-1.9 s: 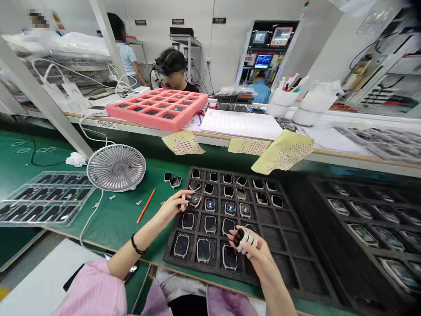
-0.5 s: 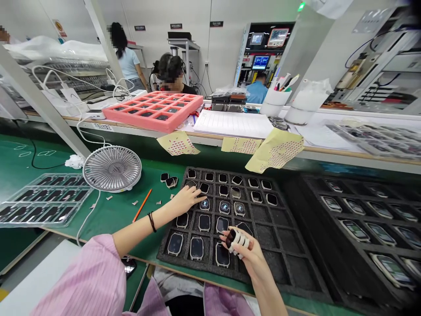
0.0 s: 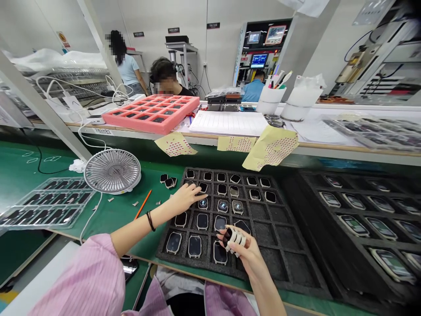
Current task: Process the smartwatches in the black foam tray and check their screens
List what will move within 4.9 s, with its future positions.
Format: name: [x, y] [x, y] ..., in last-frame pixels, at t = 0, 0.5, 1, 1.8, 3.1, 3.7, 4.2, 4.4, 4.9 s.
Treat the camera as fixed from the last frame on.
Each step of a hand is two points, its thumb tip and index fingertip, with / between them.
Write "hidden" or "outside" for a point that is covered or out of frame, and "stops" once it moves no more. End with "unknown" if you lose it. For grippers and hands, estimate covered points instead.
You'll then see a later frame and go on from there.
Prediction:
stack of smartwatches: [234, 240] [235, 240] [236, 238] [236, 238] [287, 228] [280, 226] [295, 233] [291, 234] hidden
left hand: [192, 199]/[206, 195] [197, 198]/[215, 196] [210, 205]/[225, 206] [206, 197]/[224, 196] [267, 209]/[279, 203] [279, 239]/[289, 221] [292, 221]/[292, 203] [286, 223]/[295, 216] [264, 219]/[269, 209]
right hand: [230, 243]/[227, 228] [229, 245]/[227, 228] [231, 245]/[229, 227] [230, 245]/[228, 227] [279, 228]/[278, 215] [297, 218]/[285, 214] [290, 227]/[286, 219] [297, 231]/[290, 222] [273, 229]/[277, 212]

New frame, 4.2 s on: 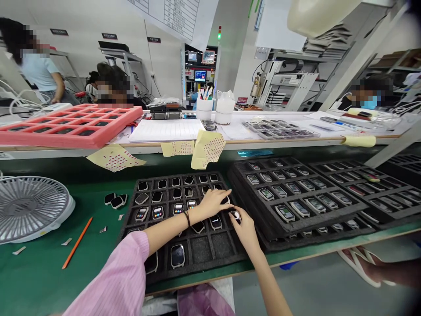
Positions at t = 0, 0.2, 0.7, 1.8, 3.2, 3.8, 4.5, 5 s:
orange pry tool: [78, 242] [78, 242] [78, 242] [77, 239] [98, 231] [110, 229] [110, 233] [54, 237]
silver smartwatch: [143, 185] [143, 185] [143, 185] [135, 190] [118, 215] [119, 216] [119, 222] [134, 187]
left hand: [232, 206]/[231, 192] [229, 209]/[235, 202] [213, 212]/[217, 202] [77, 248]/[81, 243] [100, 238]/[110, 248] [109, 235]/[121, 246] [107, 235]/[118, 248] [75, 234]/[75, 250]
right hand: [231, 212]/[229, 206] [235, 213]/[231, 207] [222, 218]/[224, 203] [139, 187]/[141, 184] [114, 207]/[118, 209] [114, 206]/[121, 213] [112, 209]/[123, 221] [131, 185]/[132, 185]

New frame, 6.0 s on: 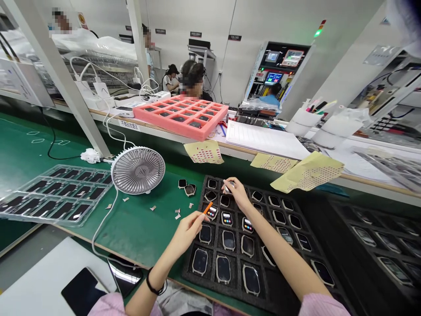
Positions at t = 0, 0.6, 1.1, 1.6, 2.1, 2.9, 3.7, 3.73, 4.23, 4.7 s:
orange pry tool: [205, 212] [216, 214] [217, 215] [185, 207] [178, 214] [222, 214] [188, 208] [185, 208] [177, 210] [194, 210]
silver smartwatch: [228, 185] [224, 204] [225, 210] [230, 181] [228, 186] stops
silver smartwatch: [245, 192] [245, 192] [245, 192] [244, 191] [243, 190] [231, 206] [238, 188] [240, 186] [242, 190] [242, 190]
left hand: [205, 213]/[208, 222] [215, 215]/[215, 230] [215, 217]/[216, 231] [192, 207]/[187, 220] [182, 214]/[180, 222] [222, 216]/[221, 230] [196, 209]/[190, 220] [194, 210]/[187, 221] [183, 211]/[179, 217] [199, 214]/[196, 217]
right hand: [223, 181]/[225, 184] [219, 191]/[219, 195] [217, 196]/[217, 204] [226, 176]/[228, 180] [242, 188]/[240, 187] [224, 195]/[226, 201] [237, 184]/[236, 186] [239, 183]/[237, 184] [261, 189]/[261, 189] [252, 188]/[261, 191]

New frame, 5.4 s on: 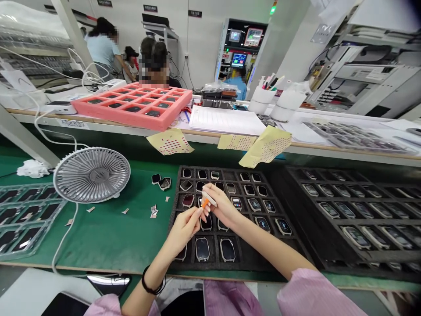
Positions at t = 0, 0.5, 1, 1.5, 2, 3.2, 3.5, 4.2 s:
orange pry tool: [203, 206] [188, 205] [146, 211] [151, 211] [186, 206] [205, 210] [191, 204] [150, 212]
silver smartwatch: [209, 198] [210, 201] [228, 169] [227, 176] stops
silver smartwatch: [245, 176] [245, 176] [244, 176] [243, 175] [233, 176] [211, 205] [205, 205] [241, 177]
left hand: [202, 208]/[203, 221] [198, 208]/[196, 217] [155, 210]/[151, 224] [159, 210]/[155, 222] [188, 211]/[190, 220] [205, 211]/[208, 223] [198, 203]/[195, 213] [156, 210]/[155, 219]
right hand: [203, 188]/[205, 193] [199, 192]/[200, 195] [224, 166]/[222, 166] [239, 172]/[242, 169] [232, 170]/[233, 175] [205, 192]/[206, 198] [205, 188]/[205, 191] [246, 167]/[247, 164]

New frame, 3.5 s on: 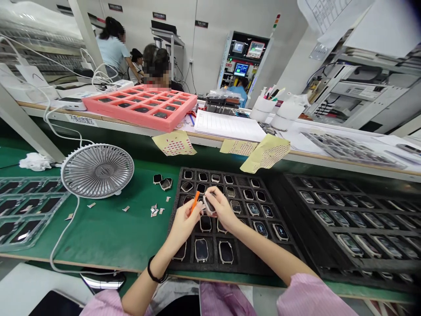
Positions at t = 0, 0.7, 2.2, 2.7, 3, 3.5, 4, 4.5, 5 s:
orange pry tool: [194, 204] [152, 209] [218, 211] [218, 213] [217, 211] [217, 213] [215, 213] [209, 207] [156, 207]
silver smartwatch: [209, 205] [244, 179] stops
silver smartwatch: [256, 183] [255, 180] [224, 207] [226, 207] [224, 208] [226, 207] [222, 209] [223, 208] [259, 177]
left hand: [201, 203]/[197, 213] [158, 208]/[157, 217] [218, 210]/[217, 227] [218, 214]/[219, 231] [217, 214]/[217, 230] [217, 215]/[218, 231] [216, 213]/[216, 230] [216, 209]/[214, 223] [166, 206]/[162, 216]
right hand: [208, 189]/[208, 192] [247, 172]/[248, 169] [218, 195]/[219, 203] [221, 194]/[222, 203] [220, 196]/[221, 203] [220, 195]/[222, 203] [218, 197]/[219, 201] [218, 197]/[217, 200] [254, 172]/[255, 175]

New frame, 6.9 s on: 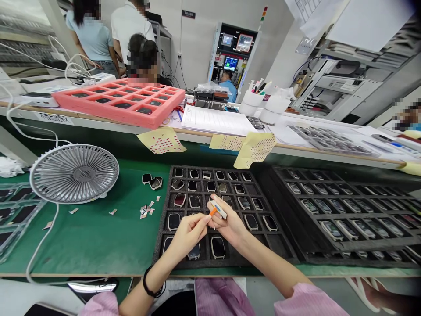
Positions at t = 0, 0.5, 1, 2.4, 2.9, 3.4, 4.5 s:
orange pry tool: [211, 214] [211, 214] [207, 210] [146, 207] [205, 214] [209, 215] [160, 206]
silver smartwatch: [219, 209] [218, 210] [216, 212] hidden [250, 189] stops
silver smartwatch: [239, 189] [239, 189] [239, 189] [238, 189] [215, 201] [217, 207] hidden
left hand: [211, 216]/[211, 231] [212, 215]/[211, 231] [207, 211]/[206, 229] [143, 205]/[146, 217] [201, 216]/[203, 226] [207, 218]/[208, 234] [170, 206]/[163, 217]
right hand: [212, 197]/[215, 206] [212, 199]/[215, 208] [211, 201]/[214, 211] [236, 185]/[242, 191] [215, 191]/[214, 192] [211, 194]/[215, 201] unknown

